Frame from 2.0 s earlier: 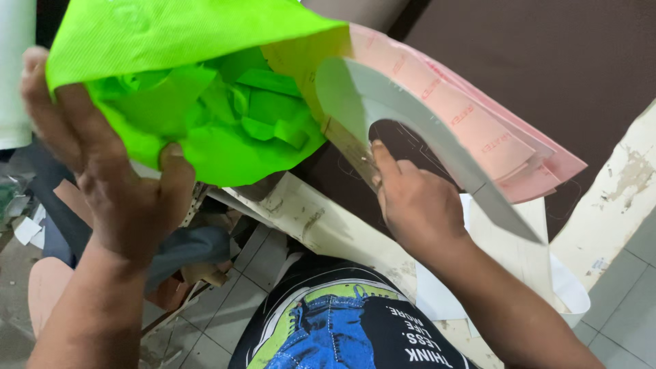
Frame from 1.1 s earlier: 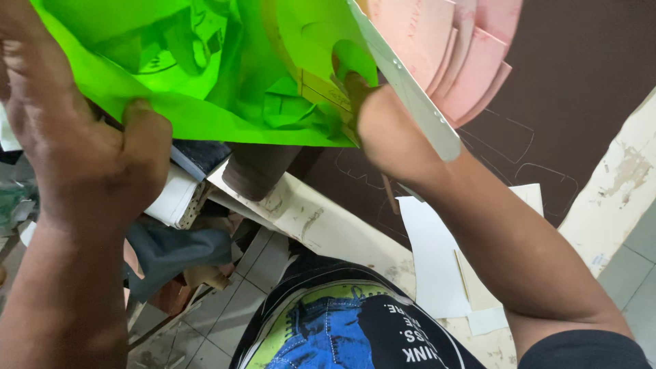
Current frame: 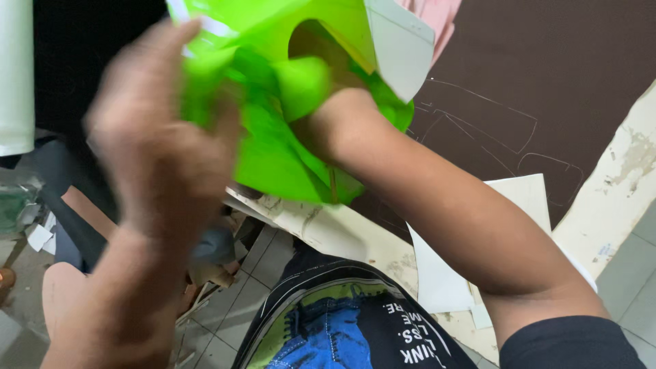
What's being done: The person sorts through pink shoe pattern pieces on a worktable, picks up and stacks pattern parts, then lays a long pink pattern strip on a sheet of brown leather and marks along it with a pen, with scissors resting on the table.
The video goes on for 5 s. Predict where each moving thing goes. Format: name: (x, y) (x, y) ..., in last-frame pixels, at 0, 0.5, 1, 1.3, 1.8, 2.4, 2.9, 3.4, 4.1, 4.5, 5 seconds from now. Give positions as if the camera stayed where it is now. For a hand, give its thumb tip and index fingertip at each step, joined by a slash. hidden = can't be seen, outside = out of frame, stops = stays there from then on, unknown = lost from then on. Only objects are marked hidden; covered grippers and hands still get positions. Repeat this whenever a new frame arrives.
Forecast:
bright green tote bag: (287, 87) (207, 108) (270, 91) (253, 63) (265, 63) (286, 72) outside (201, 55) outside stops
bundle of pink and grey pattern pieces: (384, 36) (363, 55) (326, 162) (350, 99) (358, 94) (393, 66) hidden hidden hidden hidden hidden
pink U-shaped pattern with handwriting: (64, 287) (64, 287) (64, 287) (64, 287) (64, 287) (64, 287) (64, 287) (64, 287) outside outside outside
pink U-shaped pattern stack with red print: (86, 298) (86, 298) (86, 298) (86, 298) (86, 298) (86, 298) (86, 298) (86, 298) (86, 298) (44, 297) (3, 345)
left hand: (206, 83)/(196, 36) (126, 161)/(124, 141) (143, 140)/(115, 104) (80, 100)/(66, 61) (121, 111)/(107, 60) (212, 119)/(197, 55) (313, 211)/(281, 139) (100, 292)/(85, 283) outside outside outside
right hand: (299, 112)/(297, 102) (316, 106)/(313, 98) (280, 89)/(281, 79) (296, 78)/(288, 61) (309, 105)/(303, 73) (267, 115)/(265, 90) (277, 97)/(285, 86) (324, 84)/(338, 80) (49, 323)/(52, 298) (58, 313)/(60, 277) outside

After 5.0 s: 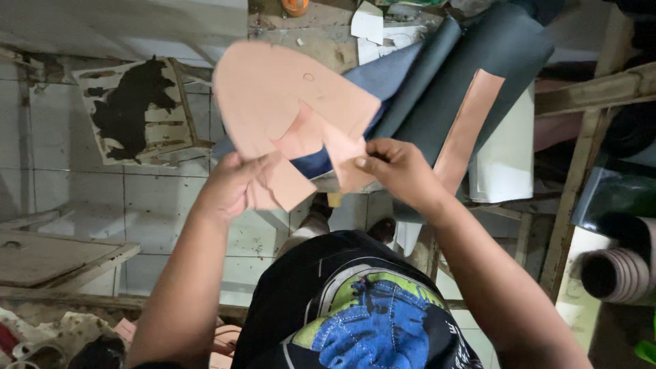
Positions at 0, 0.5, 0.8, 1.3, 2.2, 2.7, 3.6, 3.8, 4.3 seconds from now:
pink U-shaped pattern with handwriting: (282, 97) (203, 126) (175, 128) (194, 150) (223, 161) stops
pink U-shaped pattern stack with red print: (323, 144) (269, 135) (241, 143) (244, 163) hidden hidden hidden hidden hidden
long pink strip with yellow back: (467, 131) (459, 142) (428, 139) (410, 150) stops
dark grey-green leather roll: (466, 103) (466, 103) (466, 103) (448, 116) (317, 150) (314, 152) (306, 160) (315, 158) (321, 160)
white folded roll of material: (504, 149) (504, 149) (504, 149) (504, 149) (504, 149) (478, 132) (393, 153) (442, 156) (481, 141)
left hand: (268, 158)/(277, 147) (219, 180)/(230, 148) (181, 166)/(189, 158) (194, 187)/(208, 171) (250, 183)/(258, 177) (261, 189)/(258, 177) (259, 187)/(257, 172) (259, 189)/(257, 172) (256, 196)/(260, 180)
right hand: (358, 160)/(356, 156) (442, 180)/(474, 162) (430, 182)/(434, 175) (438, 142)/(466, 135) (315, 222)/(319, 188) (470, 155)/(510, 135) (370, 218)/(400, 188) (431, 229)/(463, 205) (455, 170)/(490, 152)

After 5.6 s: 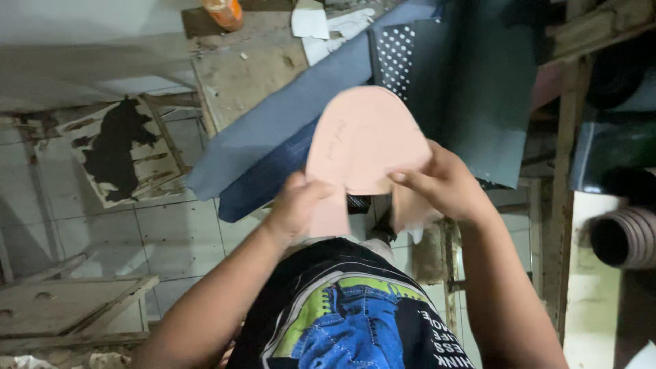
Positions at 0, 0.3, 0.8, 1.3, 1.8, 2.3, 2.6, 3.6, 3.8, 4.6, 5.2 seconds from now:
pink U-shaped pattern with handwriting: (366, 144) (487, 82) (470, 168) stops
long pink strip with yellow back: hidden (332, 171) (323, 167) (373, 176) (565, 58) (427, 51) (417, 93) hidden hidden hidden hidden
blue denim fabric: (287, 128) (287, 128) (273, 137) (465, 77) (419, 115) (385, 113) stops
black polka-dot fabric piece: (358, 204) (358, 204) (358, 204) (358, 204) (358, 204) (358, 204) (358, 204) (293, 227) (300, 226) (318, 240) (327, 253)
left hand: (328, 187)/(340, 172) (278, 157)/(257, 136) (181, 132)/(176, 111) (413, 40)/(417, 26) (481, 173)/(493, 151) (325, 311)/(315, 295) (314, 319)/(304, 312) (318, 294)/(307, 281) (315, 289)/(304, 278) (315, 291)/(304, 281) (316, 295)/(306, 285)
right hand: (397, 175)/(409, 138) (499, 122)/(526, 107) (340, 204)/(325, 168) (405, 173)/(400, 158) (495, 123)/(517, 90) (444, 121)/(461, 66) (407, 177)/(406, 173) (308, 240)/(302, 238) (304, 242)/(297, 242) (332, 238)/(326, 222) (352, 263)/(351, 257)

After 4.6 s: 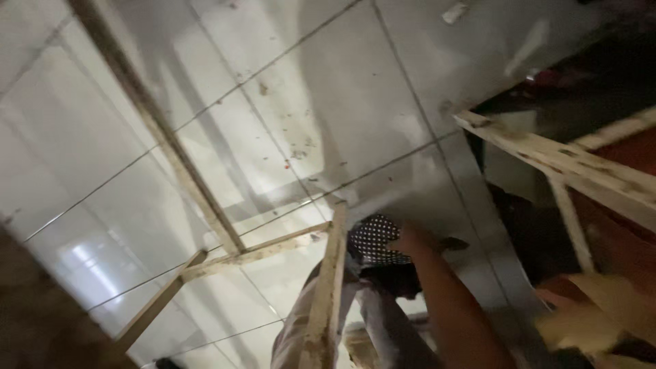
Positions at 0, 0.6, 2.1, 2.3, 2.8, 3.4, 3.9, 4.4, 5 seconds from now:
black polka-dot fabric piece: (379, 241) (391, 302) hidden hidden hidden hidden hidden hidden hidden
left hand: outside/(355, 353) outside outside outside outside outside outside outside outside
right hand: (384, 252)/(399, 225) (388, 345)/(395, 336) unknown

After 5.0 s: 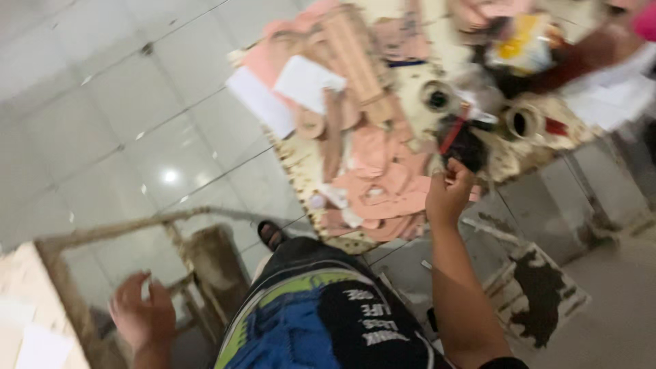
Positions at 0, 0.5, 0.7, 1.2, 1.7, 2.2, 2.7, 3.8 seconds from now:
left hand: (154, 280)/(150, 274) (95, 284)/(77, 275) (101, 278)/(81, 270) (79, 277)/(52, 280) (62, 272)/(53, 293) (92, 278)/(82, 300) (42, 266)/(49, 285) outside
right hand: (437, 165)/(451, 157) (304, 142)/(306, 135) (233, 155)/(236, 150) (89, 131)/(95, 132) outside outside outside outside

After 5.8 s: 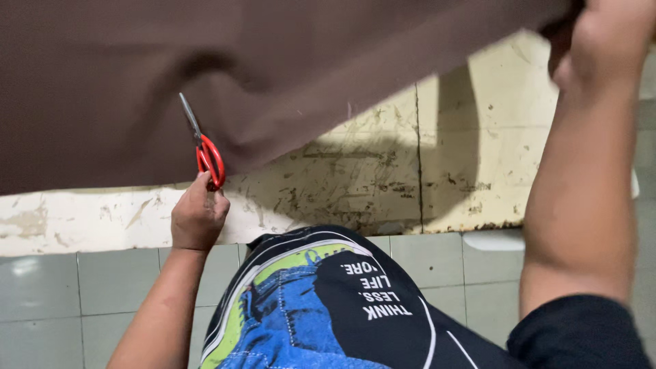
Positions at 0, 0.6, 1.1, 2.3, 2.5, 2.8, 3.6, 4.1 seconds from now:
red-handled scissors: (201, 144) (209, 158) (442, 168) (485, 74) (490, 68) (492, 67) (498, 65) (499, 62)
large brown leather sheet: (236, 67) (444, 77) stops
left hand: (219, 193)/(208, 171) (217, 191)/(219, 177) (413, 211)/(431, 175) (382, 170)/(348, 158) (374, 175)/(341, 164) stops
right hand: outside (456, 187)/(450, 186) (430, 182)/(413, 176) (496, 89)/(500, 66) (499, 86)/(504, 65) (499, 85)/(505, 63) (503, 82)/(512, 60) (505, 81)/(515, 58)

